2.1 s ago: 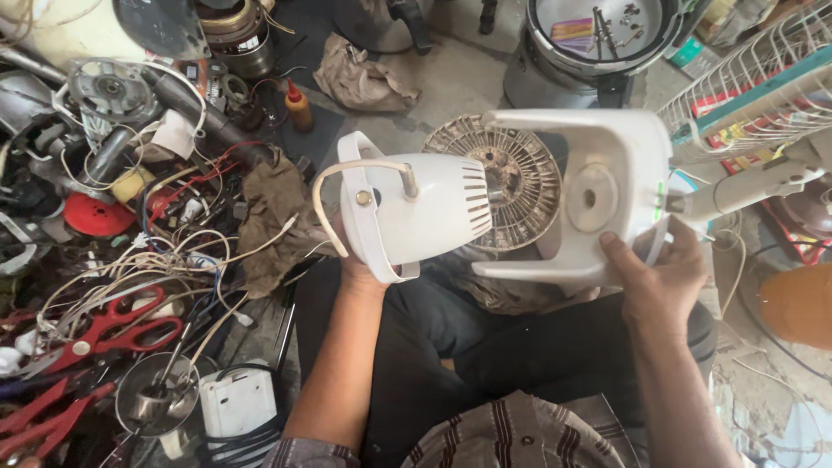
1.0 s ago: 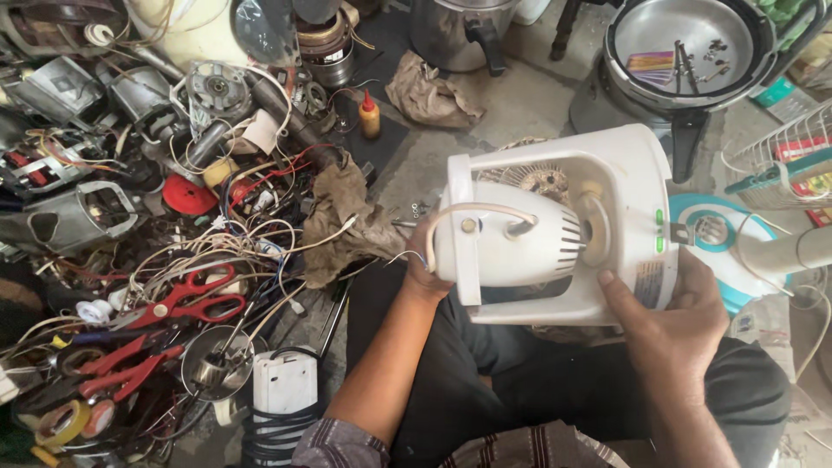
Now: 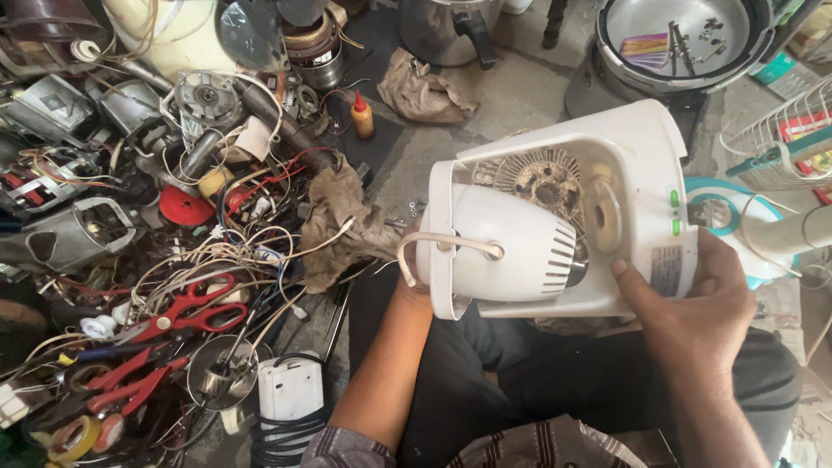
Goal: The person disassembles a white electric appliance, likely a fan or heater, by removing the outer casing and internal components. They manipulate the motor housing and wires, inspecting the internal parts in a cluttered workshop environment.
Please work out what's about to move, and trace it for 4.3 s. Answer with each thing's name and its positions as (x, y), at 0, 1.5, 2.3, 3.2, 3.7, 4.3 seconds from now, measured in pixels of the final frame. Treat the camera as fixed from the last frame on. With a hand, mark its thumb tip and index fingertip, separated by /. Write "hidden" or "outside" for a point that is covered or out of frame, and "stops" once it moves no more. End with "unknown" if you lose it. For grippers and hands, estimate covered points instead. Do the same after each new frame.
white fan motor housing with ring bracket and cord: (497, 244) (497, 237) (461, 207) (499, 227) (507, 228) (493, 218)
white U-shaped plastic fan base: (627, 208) (599, 217) (683, 193) (612, 204) (613, 204) (606, 199)
left hand: (443, 219)/(459, 202) (442, 213)/(462, 197) (431, 205)/(450, 184) (446, 211)/(465, 191) (457, 217)/(469, 192) (445, 218)/(461, 203)
right hand: (623, 266)/(678, 231) (597, 260)/(641, 229) (680, 238)/(742, 209) (609, 251)/(659, 221) (608, 250)/(656, 219) (601, 245)/(652, 218)

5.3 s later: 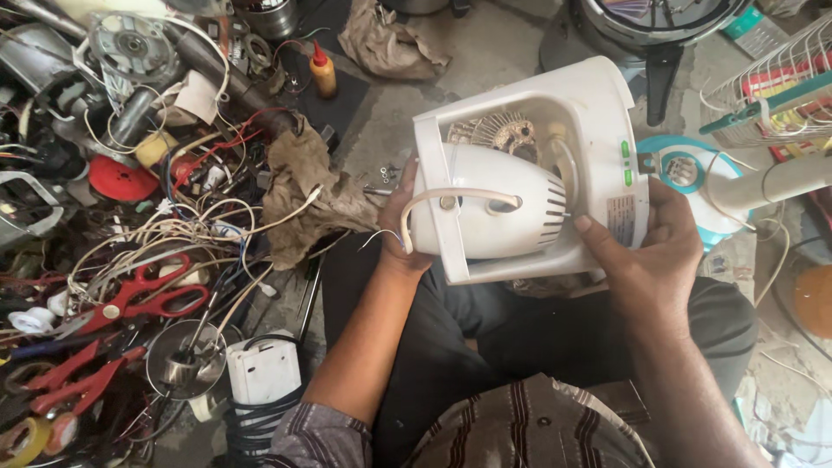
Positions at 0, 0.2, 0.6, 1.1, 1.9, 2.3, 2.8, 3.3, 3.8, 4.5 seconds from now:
white fan motor housing with ring bracket and cord: (489, 203) (483, 201) (496, 163) (511, 90) (660, 91) (635, 108) (666, 88) (631, 125) (634, 139) (637, 134)
white U-shaped plastic fan base: (585, 169) (578, 169) (569, 165) (547, 164) (562, 200) (562, 200) (562, 200) (562, 200) (561, 197) (569, 200)
left hand: (406, 184)/(435, 140) (410, 179)/(433, 144) (454, 176)/(430, 137) (476, 50)/outside (717, 45)/outside (670, 110)/outside (686, 3)/outside (567, 107)/(573, 59) (591, 89)/(594, 29) (630, 66)/(640, 46)
right hand: (586, 220)/(630, 184) (589, 215)/(620, 177) (568, 202)/(589, 178) (570, 203)/(577, 200) (802, 88)/(678, 69) (720, 70)/(647, 80) (693, 36)/(654, 66) (696, 96)/(667, 109) (701, 107)/(669, 114) (698, 90)/(660, 116)

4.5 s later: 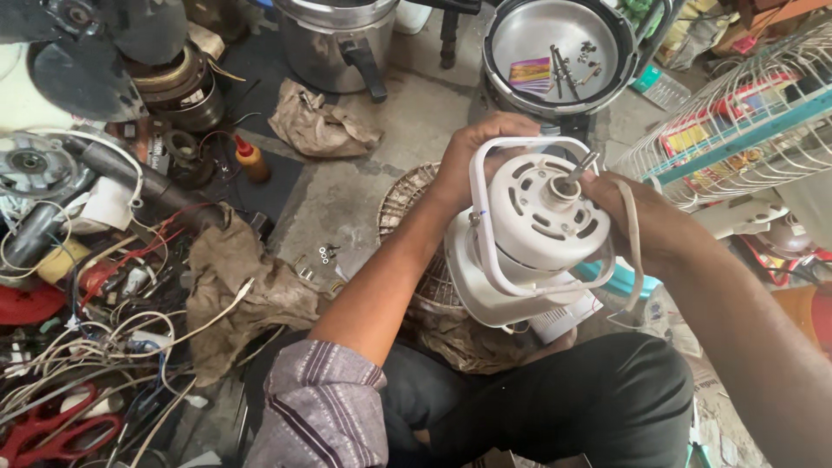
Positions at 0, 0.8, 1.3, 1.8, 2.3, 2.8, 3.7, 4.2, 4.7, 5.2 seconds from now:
white fan motor housing with ring bracket and cord: (546, 214) (550, 216) (531, 214) (540, 215) (538, 213) (537, 214) (544, 214) (528, 212) (525, 206) (522, 223)
white U-shaped plastic fan base: (497, 279) (491, 269) (492, 269) (502, 282) (500, 276) (501, 286) (501, 281) (502, 289) (501, 285) (503, 300)
left hand: (529, 155)/(533, 138) (450, 257)/(444, 204) (503, 280)/(480, 216) (493, 249)/(482, 212) (484, 278)/(472, 208) (510, 279)/(472, 210) (502, 268)/(473, 210) (506, 267)/(469, 209) (502, 265)/(466, 207) (445, 199)/(444, 170)
right hand: (588, 176)/(565, 195) (573, 188)/(560, 207) (535, 164)/(533, 137) (553, 172)/(546, 135) (547, 172)/(540, 132) (544, 173)/(536, 135) (564, 164)/(552, 138) (536, 164)/(524, 131) (539, 159)/(532, 130) (538, 167)/(537, 132)

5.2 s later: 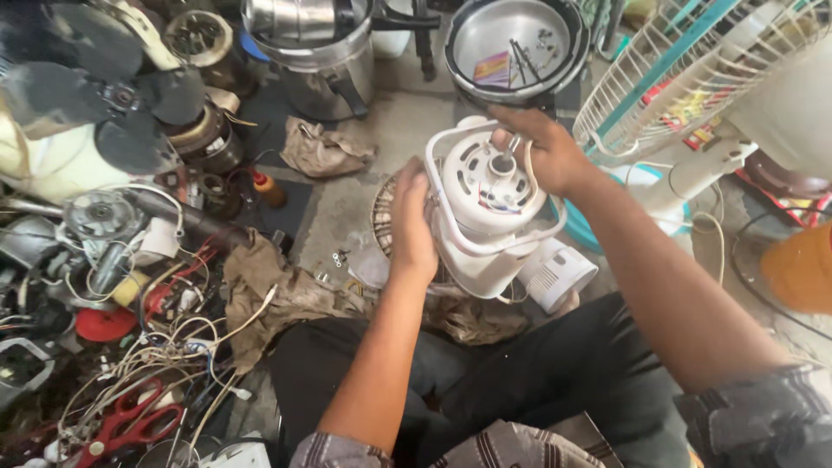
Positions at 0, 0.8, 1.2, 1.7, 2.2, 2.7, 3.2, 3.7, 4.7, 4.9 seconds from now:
white fan motor housing with ring bracket and cord: (491, 191) (472, 187) (472, 194) (446, 197) stops
white U-shaped plastic fan base: (481, 260) (489, 262) (486, 261) (463, 215) (471, 236) (475, 235) (474, 242) (477, 244) (469, 255) (467, 254)
left hand: (415, 179)/(419, 157) (415, 159)/(433, 138) (437, 130)/(443, 116) (428, 106)/(449, 116) (435, 127)/(435, 116) (441, 128)/(451, 108) (414, 130)/(440, 109) (415, 146)/(440, 106) (431, 142)/(442, 109) (426, 146)/(446, 113)
right hand: (494, 140)/(493, 109) (500, 123)/(498, 113) (504, 129)/(499, 119) (475, 130)/(474, 120) (492, 129)/(481, 121) (489, 128)/(479, 119) (485, 128)/(476, 121) (481, 134)/(470, 119) (486, 253)/(486, 225) (481, 260)/(482, 237)

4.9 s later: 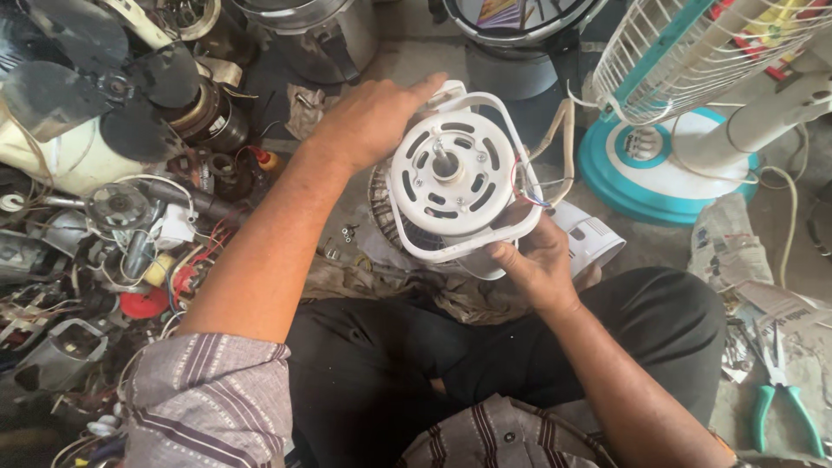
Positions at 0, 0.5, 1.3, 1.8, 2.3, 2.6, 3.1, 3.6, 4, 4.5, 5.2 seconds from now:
white fan motor housing with ring bracket and cord: (455, 175) (464, 174) (466, 172) (469, 196) (499, 204) (483, 208) (475, 193) (451, 187) (350, 165) (283, 201) (283, 204)
white U-shaped plastic fan base: (478, 241) (477, 236) (482, 216) (472, 201) (428, 231) (423, 242) (419, 229) (409, 226) (397, 220) (410, 203) (417, 202)
left hand: (422, 121)/(443, 77) (443, 110)/(439, 91) (450, 107)/(440, 88) (395, 159)/(388, 140) (422, 148)/(436, 139) (411, 148)/(430, 125) (408, 135)/(425, 116) (383, 132)/(401, 115) (303, 134)/(326, 115) (276, 167)/(301, 149) (279, 170)/(301, 152)
right hand: (493, 249)/(496, 218) (535, 232)/(510, 211) (523, 226)/(512, 200) (560, 210)/(533, 200) (571, 163)/(544, 162) (559, 160)/(545, 148) (571, 140)/(550, 128) (538, 188)/(521, 148) (377, 212)/(419, 108) (264, 271)/(311, 135) (302, 277)/(288, 134)

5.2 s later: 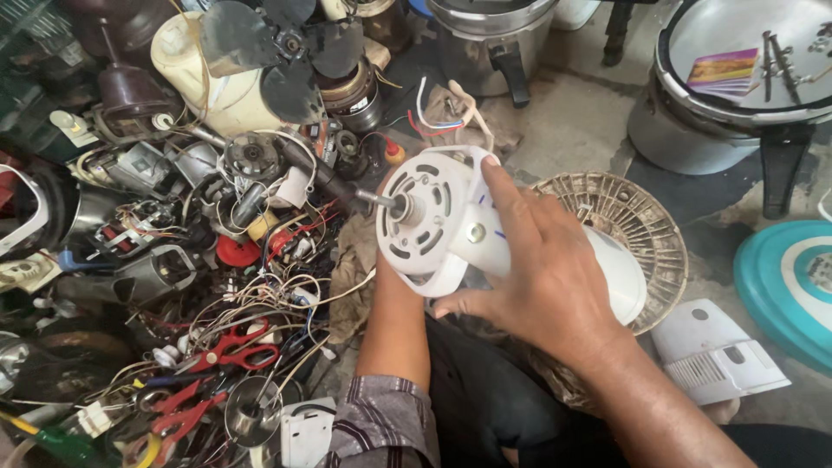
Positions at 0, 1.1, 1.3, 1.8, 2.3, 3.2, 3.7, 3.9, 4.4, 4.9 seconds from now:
white fan motor housing with ring bracket and cord: (429, 218) (444, 214) (445, 215) (518, 168) (613, 207) (633, 164) (640, 190) (647, 198) (657, 209) (622, 172)
white U-shaped plastic fan base: (578, 266) (588, 260) (592, 264) (594, 252) (587, 287) (611, 248) (598, 266) (593, 275) (608, 281) (598, 257)
left hand: (424, 172)/(451, 160) (433, 169)/(455, 160) (426, 166)/(446, 158) (463, 124)/(489, 116) (528, 152)/(550, 132) (546, 128)/(548, 104) (543, 152)/(539, 129) (556, 162)/(554, 138) (569, 171)/(569, 147) (548, 128)/(547, 114)
right hand: (440, 318)/(493, 163) (459, 312)/(503, 156) (461, 315)/(507, 157) (583, 210)/(620, 77) (709, 313)/(732, 156) outside outside outside (595, 453)/(597, 431) (610, 458)/(615, 432)

